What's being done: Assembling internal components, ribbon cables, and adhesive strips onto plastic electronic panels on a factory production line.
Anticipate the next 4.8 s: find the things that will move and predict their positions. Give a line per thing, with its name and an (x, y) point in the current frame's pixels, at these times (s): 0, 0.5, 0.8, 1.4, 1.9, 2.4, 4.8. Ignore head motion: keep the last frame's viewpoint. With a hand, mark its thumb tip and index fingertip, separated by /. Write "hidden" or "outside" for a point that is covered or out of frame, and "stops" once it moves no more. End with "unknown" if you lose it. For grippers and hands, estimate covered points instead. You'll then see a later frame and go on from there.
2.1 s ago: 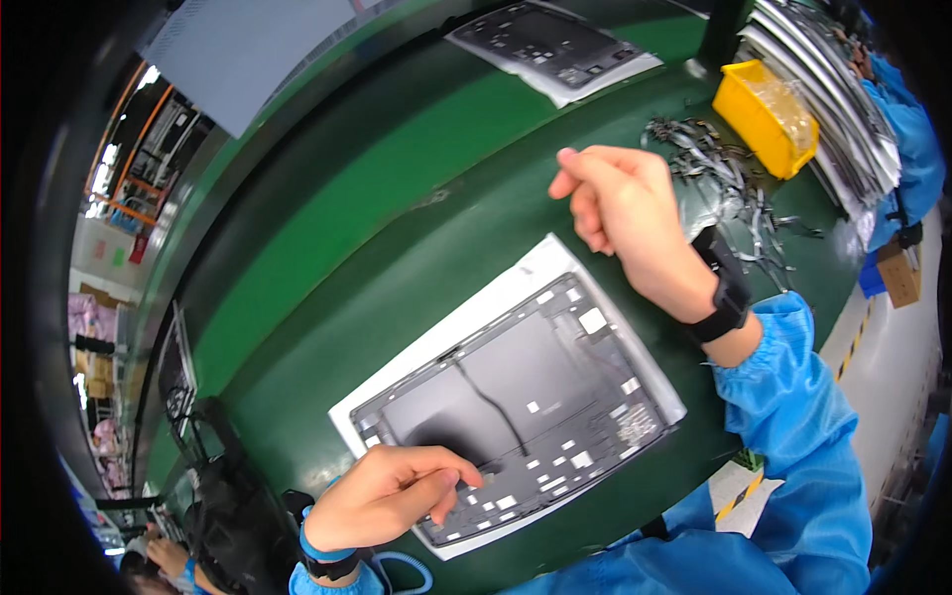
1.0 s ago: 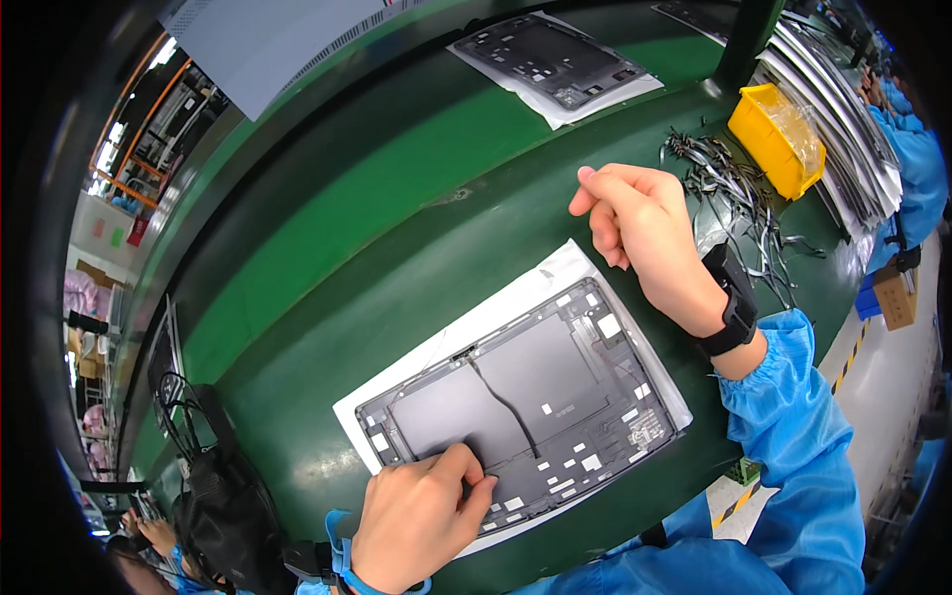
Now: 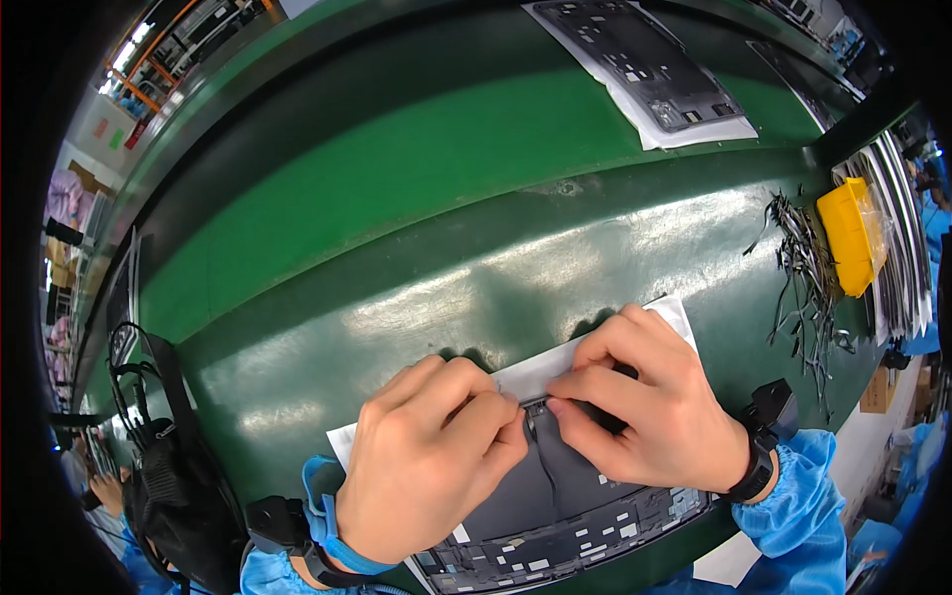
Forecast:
dark plastic panel on white sheet: (547, 483) (554, 491) (557, 497) (562, 499) (578, 488) (591, 484) (239, 230)
dark plastic panel on white sheet: (637, 62) (637, 62) (637, 62) (637, 62) (637, 62) (637, 62) (478, 93)
black ribbon cable: (541, 454) (546, 467) (546, 468) (555, 469) (554, 476) (565, 471) hidden
left hand: (500, 424)/(504, 414) (508, 427)/(506, 419) (507, 428)/(511, 416) (519, 422)/(528, 413) (503, 424)/(520, 415) (497, 421)/(513, 411) (456, 117)/(407, 152)
right hand: (569, 409)/(577, 399) (565, 410)/(583, 402) (564, 417)/(569, 403) (581, 395)/(576, 388) (570, 390)/(575, 382) (563, 388)/(564, 380) (643, 297)/(633, 315)

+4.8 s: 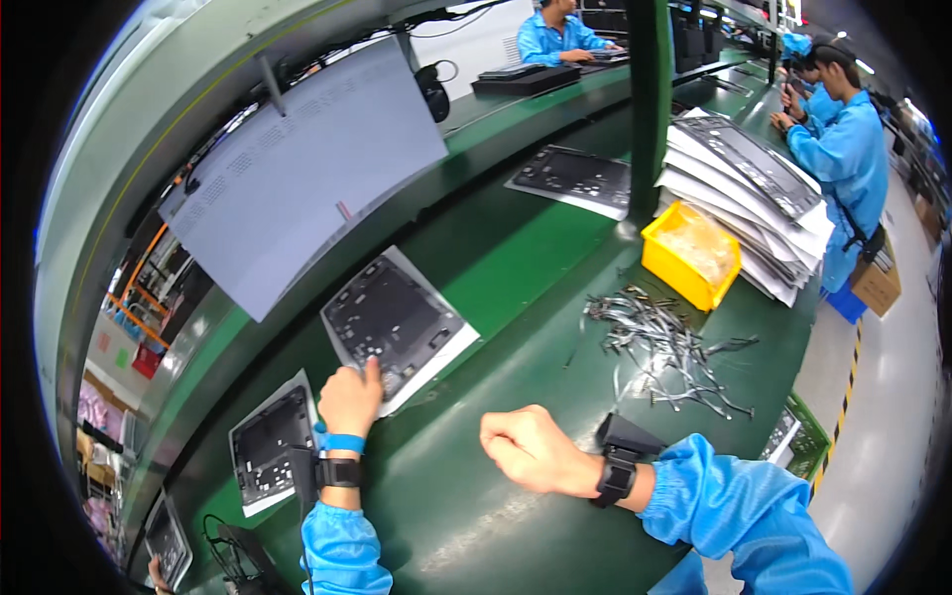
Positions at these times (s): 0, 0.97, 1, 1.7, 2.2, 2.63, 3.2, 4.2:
dark plastic panel on white sheet: (391, 324) (475, 486) (485, 488) (474, 520) (456, 489) (535, 555) (567, 537) (559, 525)
black ribbon cable: hidden hidden hidden (577, 271) (509, 291) (535, 325) (571, 512) (563, 508)
left hand: (374, 359)/(358, 389) (440, 555)/(419, 548) (447, 555)/(428, 547) (421, 568)/(393, 528) (410, 540)/(409, 519) (621, 587)/(651, 583) (523, 513)/(520, 509) (519, 508)/(519, 491)
right hand: (489, 440)/(496, 451) (607, 295)/(602, 287) (608, 295)/(603, 289) (605, 264)/(595, 250) (573, 331)/(572, 319) (562, 365)/(560, 348) (574, 507)/(564, 499) (559, 485)/(549, 479)

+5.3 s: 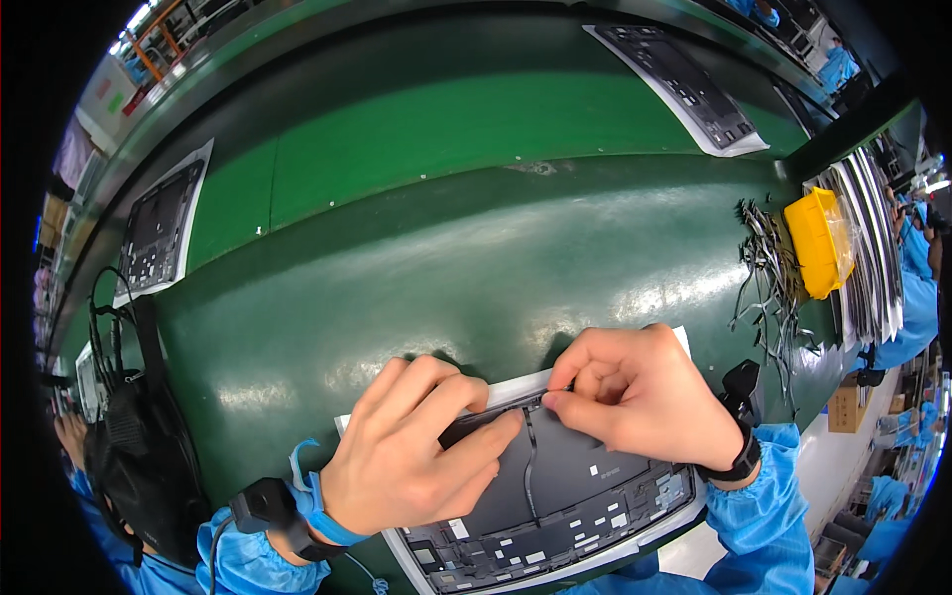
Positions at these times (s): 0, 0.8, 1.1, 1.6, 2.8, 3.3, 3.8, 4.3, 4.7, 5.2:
dark plastic panel on white sheet: (543, 483) (538, 476) (543, 472) (590, 464) (631, 457) (637, 455) (606, 450) (567, 440) stops
black ribbon cable: (530, 467) (525, 463) (535, 455) (543, 450) (567, 443) (577, 440) (553, 443) (540, 446) stops
left hand: (464, 451)/(509, 419) (464, 448)/(511, 415) (467, 437)/(510, 414) (489, 409)/(495, 398) (482, 394)/(505, 381) (497, 395)/(507, 383) (489, 404)/(501, 393) (499, 412)/(502, 401) (498, 417)/(504, 404) (497, 408)/(504, 404)
right hand: (561, 405)/(569, 396) (553, 406)/(566, 397) (553, 399)/(567, 390) (559, 369)/(576, 367) (590, 344)/(600, 350) (585, 336)/(601, 335) (563, 392)/(583, 387) (558, 406)/(583, 398) (560, 404)/(588, 396) (569, 396)/(595, 394)

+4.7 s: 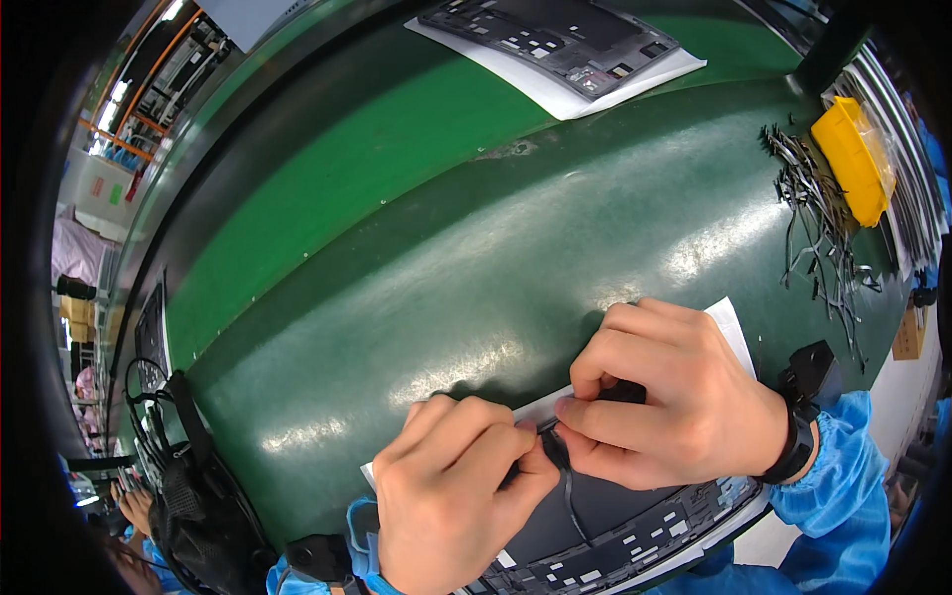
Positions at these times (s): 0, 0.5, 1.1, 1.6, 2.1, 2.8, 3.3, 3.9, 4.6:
dark plastic panel on white sheet: (585, 500) (574, 504) (578, 497) (621, 478) (630, 496) (600, 508) (306, 334) (184, 242) (184, 242)
dark plastic panel on white sheet: (550, 40) (550, 40) (550, 40) (550, 40) (550, 40) (550, 40) (550, 40) (435, 37) (413, 108)
left hand: (521, 454)/(522, 444) (519, 443)/(522, 444) (527, 446)/(533, 435) (527, 446)/(529, 433) (518, 455)/(524, 443) (448, 477)/(417, 442) (240, 279)/(238, 273) (411, 135)/(379, 179) (344, 179)/(328, 156)
right hand: (589, 430)/(619, 420) (598, 420)/(627, 415) (589, 418)/(596, 411) (578, 414)/(578, 406) (573, 420)/(580, 413) (577, 420)/(591, 413) (601, 302)/(611, 308) (590, 295)/(596, 292) (784, 152)/(775, 135)

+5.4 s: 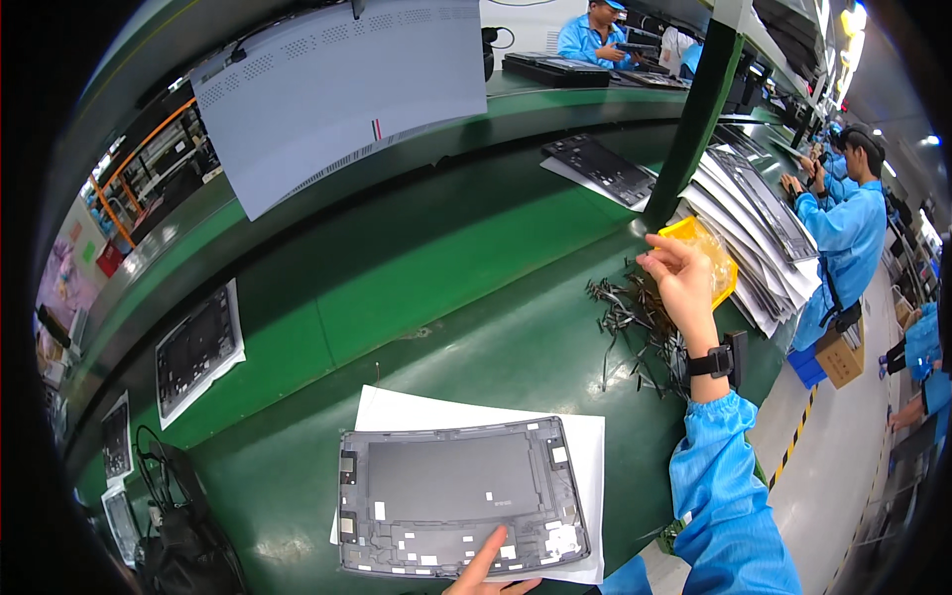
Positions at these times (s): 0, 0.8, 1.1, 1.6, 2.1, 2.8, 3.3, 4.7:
dark plastic panel on white sheet: (458, 495) (483, 516) (499, 503) (508, 513) (523, 518) stops
black ribbon cable: (643, 232) (593, 292) (556, 358) (543, 342) (480, 482) (501, 515) (506, 511) (538, 487)
left hand: outside/(501, 529) outside/(558, 535) (530, 588)/(545, 563) (455, 450)/(437, 442) (473, 487)/(465, 485) (484, 504)/(487, 485) (483, 513)/(485, 494) (513, 498)/(516, 473)
right hand: (646, 259)/(642, 242) (606, 285)/(605, 271) (564, 358)/(560, 348) (551, 346)/(552, 339) (493, 480)/(486, 479) (583, 503)/(570, 495) (679, 393)/(668, 392) (554, 476)/(539, 456)

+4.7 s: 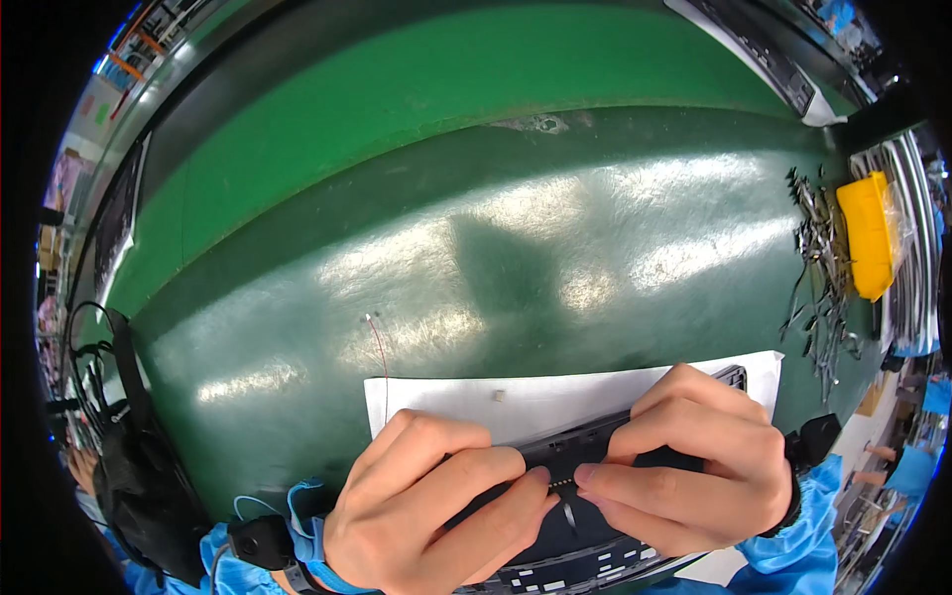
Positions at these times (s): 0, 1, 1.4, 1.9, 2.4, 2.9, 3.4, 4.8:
dark plastic panel on white sheet: (573, 513) (541, 511) (549, 500) (560, 488) (574, 484) (580, 480) (565, 492) (589, 503)
black ribbon cable: (568, 509) (544, 478) (550, 468) (556, 456) (562, 449) (565, 440) (561, 467) (558, 470)
left hand: (520, 496)/(540, 475) (475, 481)/(525, 459) (478, 467)/(525, 432) (484, 456)/(537, 423) (517, 415)/(533, 401) (525, 401)/(526, 413) (535, 406)/(539, 397) (504, 405)/(508, 410)
right hand: (601, 487)/(594, 464) (580, 436)/(593, 433) (581, 426)/(609, 428) (592, 413)/(608, 410) (591, 412)/(611, 405) (591, 400)/(598, 399) (593, 394)/(604, 387) (573, 395)/(594, 383)

